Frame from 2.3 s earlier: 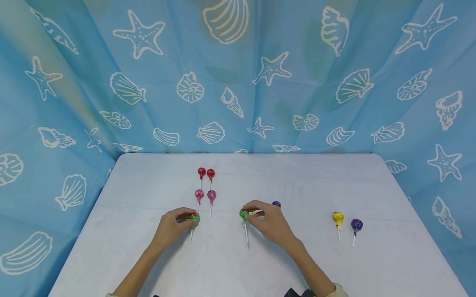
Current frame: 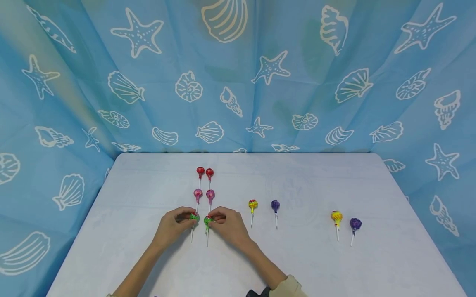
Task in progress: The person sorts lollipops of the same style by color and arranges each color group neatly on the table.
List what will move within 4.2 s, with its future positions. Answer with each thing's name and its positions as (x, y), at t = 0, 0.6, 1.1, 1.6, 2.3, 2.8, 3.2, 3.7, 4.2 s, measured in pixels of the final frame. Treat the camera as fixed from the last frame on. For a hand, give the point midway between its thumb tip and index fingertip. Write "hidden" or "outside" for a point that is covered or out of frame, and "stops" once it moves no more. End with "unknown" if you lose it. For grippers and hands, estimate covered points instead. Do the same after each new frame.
left hand: (202, 214) (202, 213) (202, 214) (201, 212) (199, 207) (213, 205) (229, 200) (247, 197) (256, 195)
right hand: (213, 216) (213, 216) (213, 216) (213, 216) (221, 211) (238, 206) (256, 202) (282, 202) (304, 205)

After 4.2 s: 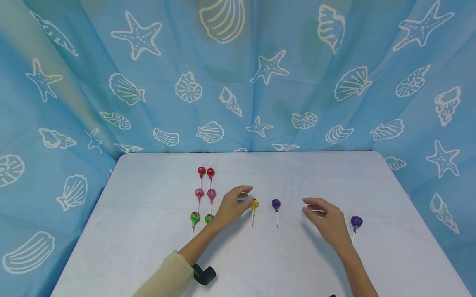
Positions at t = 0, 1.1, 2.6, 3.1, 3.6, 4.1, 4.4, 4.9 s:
yellow lollipop with red label: (254, 205) (255, 205) (255, 205) (246, 194) (230, 177) (229, 174) stops
yellow lollipop: (337, 216) (337, 216) (330, 215) (326, 214) stops
left hand: (256, 194) (259, 200) (259, 201) (250, 190) (235, 174) (233, 171) stops
right hand: (304, 203) (339, 208) (333, 211) (328, 210) stops

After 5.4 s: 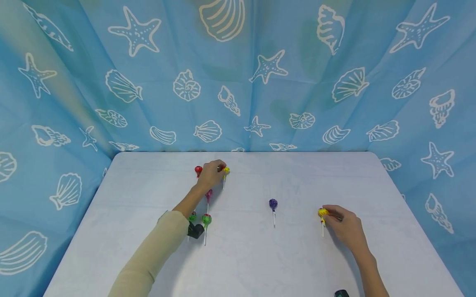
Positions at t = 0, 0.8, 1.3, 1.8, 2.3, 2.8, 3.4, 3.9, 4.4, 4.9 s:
yellow lollipop: (322, 214) (305, 198) (275, 184) (246, 177) (237, 173) stops
right hand: (325, 210) (308, 193) (278, 180) (250, 173) (241, 169) (240, 168) (240, 169) (240, 169) (241, 168) (251, 167)

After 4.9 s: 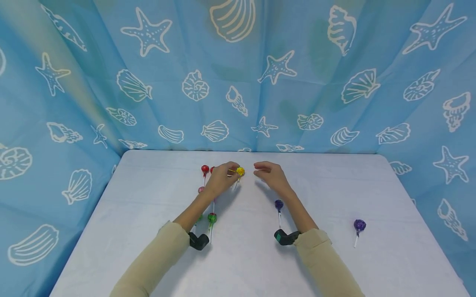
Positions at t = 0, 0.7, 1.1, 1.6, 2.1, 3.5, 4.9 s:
purple lollipop: (279, 206) (279, 206) (279, 206) (279, 206) (279, 206) (281, 206) (256, 204)
left hand: (243, 170) (263, 185) (272, 191) (278, 193) (282, 196) (284, 202) (260, 198)
right hand: (258, 167) (286, 176) (308, 186) (335, 198) (355, 203) (358, 219) (358, 219)

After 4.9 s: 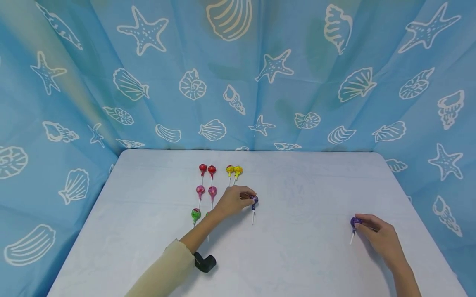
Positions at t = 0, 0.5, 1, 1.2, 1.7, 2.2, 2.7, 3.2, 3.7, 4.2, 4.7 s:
purple lollipop: (254, 202) (234, 197) (229, 194) stops
purple lollipop: (355, 224) (355, 223) (355, 224) (355, 224) (349, 221) (312, 208) (276, 202) (250, 196) (238, 194) stops
left hand: (258, 196) (238, 192) (234, 188) stops
right hand: (354, 216) (355, 217) (355, 217) (355, 217) (348, 214) (313, 202) (278, 197) (253, 191) (242, 189) stops

